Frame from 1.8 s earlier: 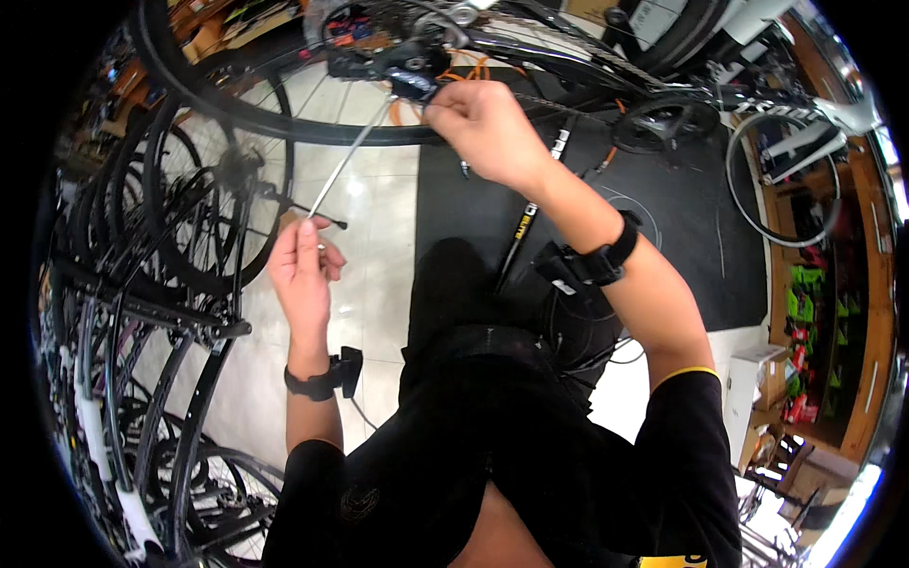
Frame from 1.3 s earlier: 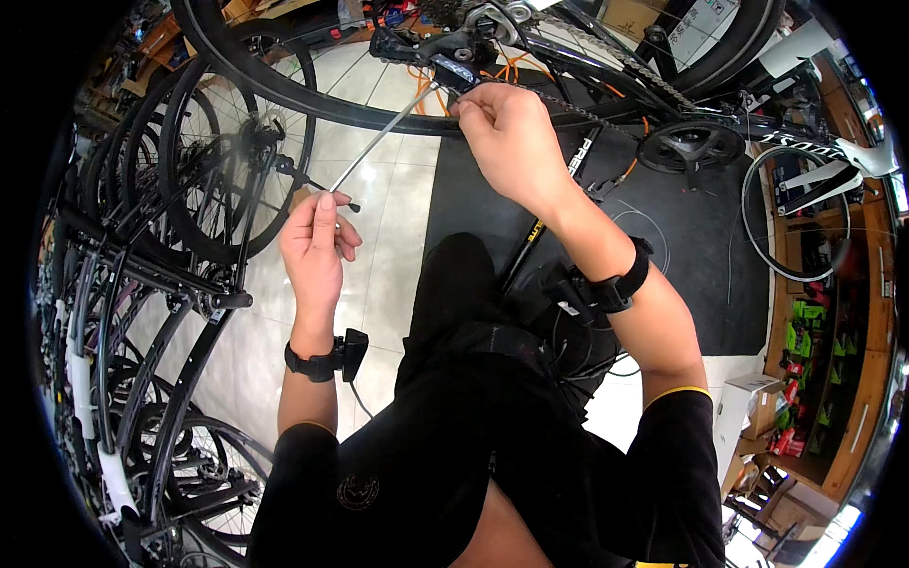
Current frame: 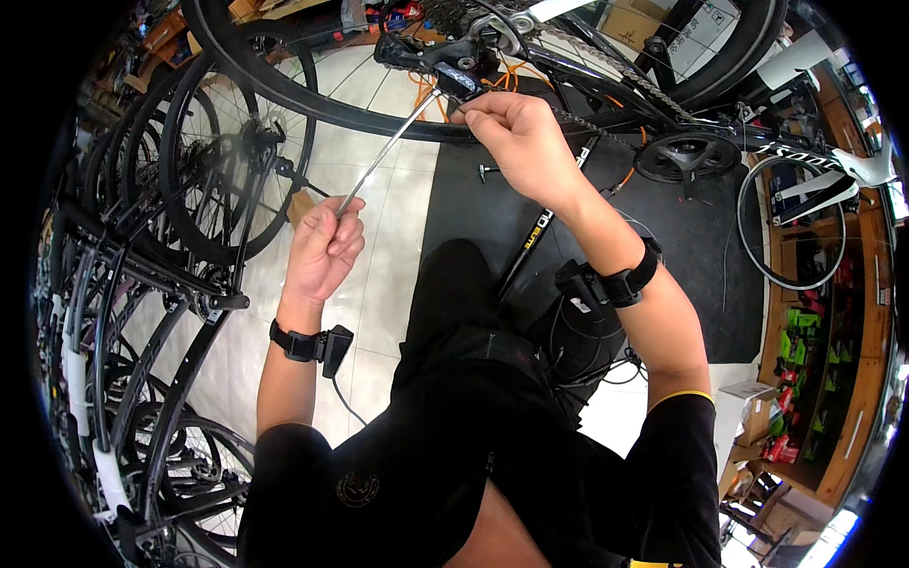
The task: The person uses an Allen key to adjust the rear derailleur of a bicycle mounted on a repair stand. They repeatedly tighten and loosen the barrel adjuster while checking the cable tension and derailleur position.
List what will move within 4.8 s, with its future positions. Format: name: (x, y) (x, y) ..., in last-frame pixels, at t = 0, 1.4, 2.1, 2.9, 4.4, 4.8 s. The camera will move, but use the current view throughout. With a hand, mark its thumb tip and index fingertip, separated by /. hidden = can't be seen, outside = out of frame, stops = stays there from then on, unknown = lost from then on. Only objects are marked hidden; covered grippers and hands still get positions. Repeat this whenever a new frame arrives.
silver L-shaped Allen key: (381, 156) (371, 143) (376, 155) (380, 147) (346, 194) (471, 175)
left hand: (325, 212)/(357, 200) (283, 203)/(316, 187) (297, 217)/(352, 198) (303, 203)/(306, 209) (300, 159)/(322, 157) (399, 106)/(421, 121)
right hand: (471, 115)/(458, 121) (466, 115)/(456, 118) (465, 116)/(458, 118) (470, 121)/(461, 123) (369, 206)/(377, 208) (452, 162)/(448, 187)

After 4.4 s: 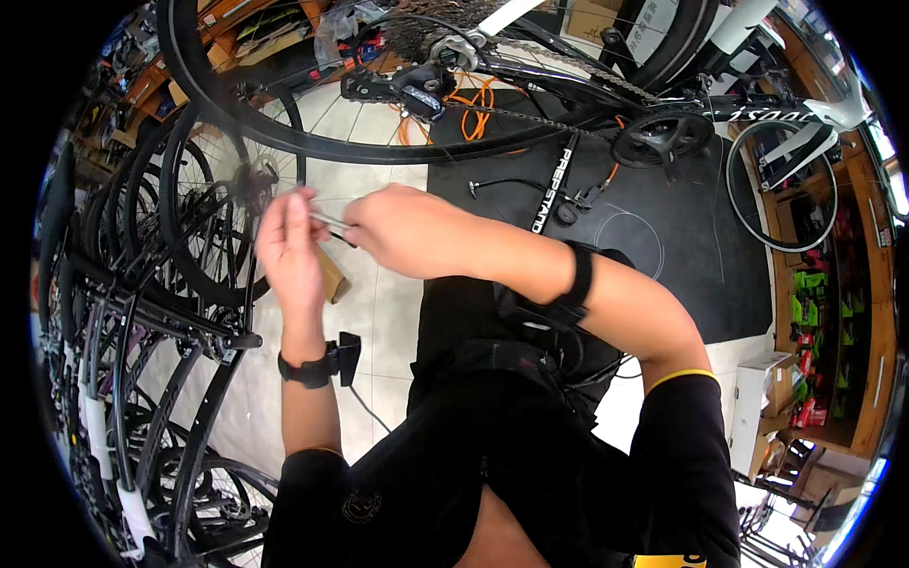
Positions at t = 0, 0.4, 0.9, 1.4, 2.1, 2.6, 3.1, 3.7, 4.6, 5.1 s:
silver L-shaped Allen key: (338, 224) (449, 190) (450, 184) (427, 188) (432, 175) (428, 175) (414, 172) (385, 162) (416, 189) (391, 363)
left hand: (292, 197)/(312, 193) (375, 137)/(397, 147) (375, 132)/(395, 145) (386, 125)/(393, 144) (416, 149)/(410, 142) (433, 169)/(406, 147) (418, 165)/(391, 150) (387, 149)/(374, 139) (379, 171)/(375, 173) (379, 326)/(379, 317)
right hand: (361, 233)/(369, 233) (430, 180)/(430, 204) (424, 171)/(423, 196) (433, 201)/(429, 212) (446, 187)/(441, 188) (423, 141)/(438, 136) (431, 131)/(434, 144) (426, 139)/(426, 142) (726, 429)/(723, 415) (787, 549)/(776, 546)

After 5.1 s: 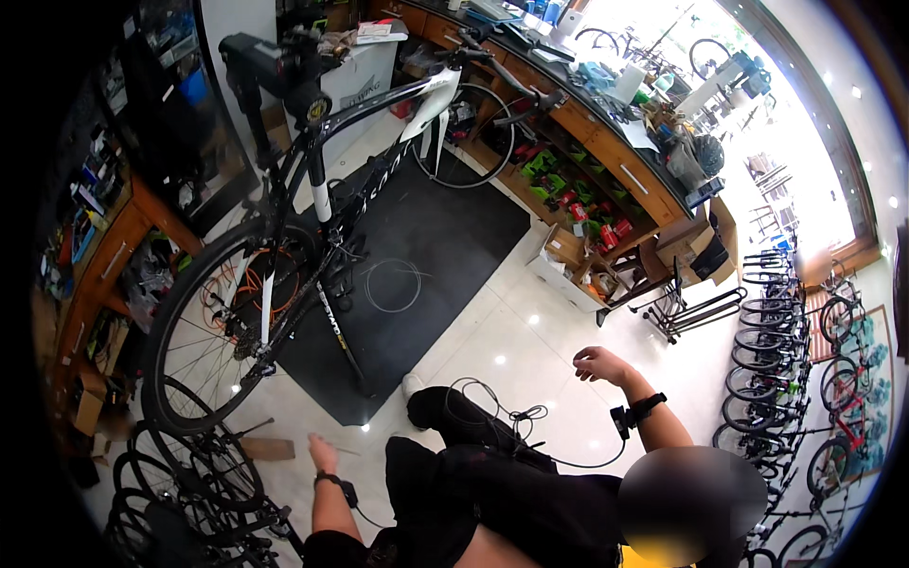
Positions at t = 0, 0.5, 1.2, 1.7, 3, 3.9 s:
silver L-shaped Allen key: (341, 450) (402, 320) (530, 144) hidden hidden (537, 124)
left hand: (322, 441)/(318, 438) (373, 321)/(375, 319) (494, 149)/(492, 127) (415, 295)/(407, 292) (359, 370)/(351, 373) (282, 385)/(272, 404)
right hand: (575, 363)/(575, 364) (513, 279)/(504, 269) (559, 169)/(556, 171) (624, 163)/(628, 167) (529, 112)/(537, 120) (548, 129)/(548, 121)

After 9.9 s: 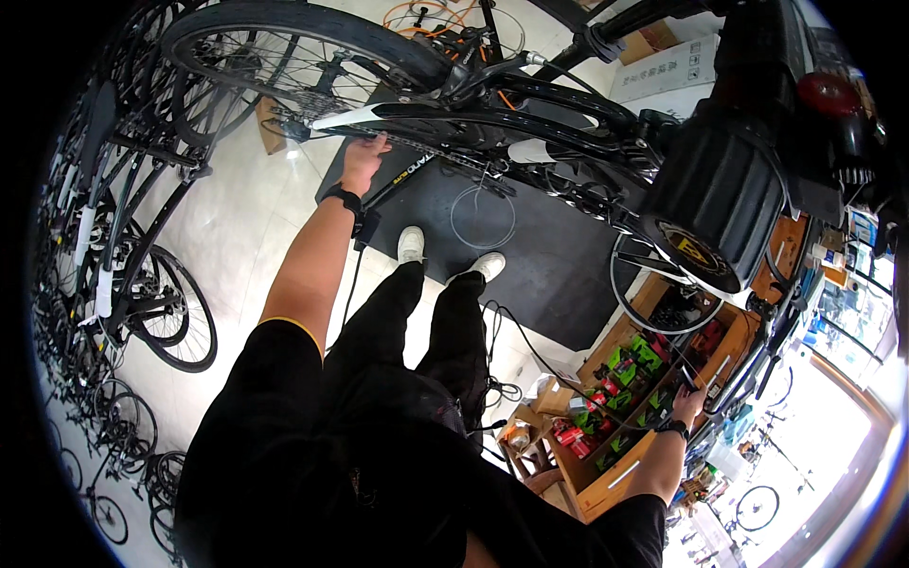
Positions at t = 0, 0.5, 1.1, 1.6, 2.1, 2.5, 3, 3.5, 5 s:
silver L-shaped Allen key: (687, 379) (689, 376) (667, 435) (644, 481) hidden hidden hidden (689, 460) (302, 175)
left hand: (384, 134)/(384, 144) (378, 135)/(379, 139) (372, 153)/(372, 158) (335, 266)/(330, 266) (376, 345)/(376, 340) (397, 384)/(387, 377) (348, 397)/(342, 388) (273, 415)/(275, 412) (287, 136)/(298, 137)
right hand: (704, 384)/(697, 381) (707, 380)/(699, 381) (672, 450)/(666, 451) (640, 469)/(632, 472) (646, 464)/(644, 466) (655, 456)/(655, 459) (674, 464)/(673, 464) (690, 469)/(690, 466) (305, 200)/(316, 206)

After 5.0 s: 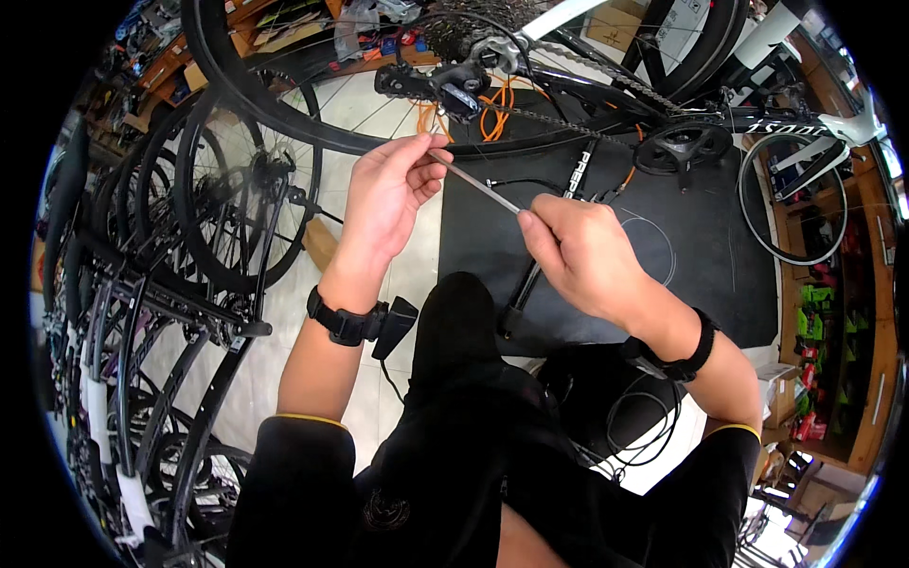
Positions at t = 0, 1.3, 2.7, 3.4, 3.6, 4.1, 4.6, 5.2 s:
silver L-shaped Allen key: (487, 192) (476, 175) (459, 155) (443, 147) (437, 162) (453, 143) (461, 137) (435, 129)
left hand: (421, 138)/(440, 141) (437, 116)/(449, 125) (423, 126)/(442, 117) (387, 425)/(382, 406) (365, 470)/(367, 450) (350, 181)/(354, 160) (453, 111)/(470, 124) (407, 117)/(422, 121)
right hand: (524, 228)/(546, 239) (495, 195)/(510, 206) (471, 175)/(482, 176) (475, 194)/(470, 180) (481, 211)/(473, 193) (474, 180)/(474, 179) (505, 182)/(496, 163) (441, 198)/(417, 148)

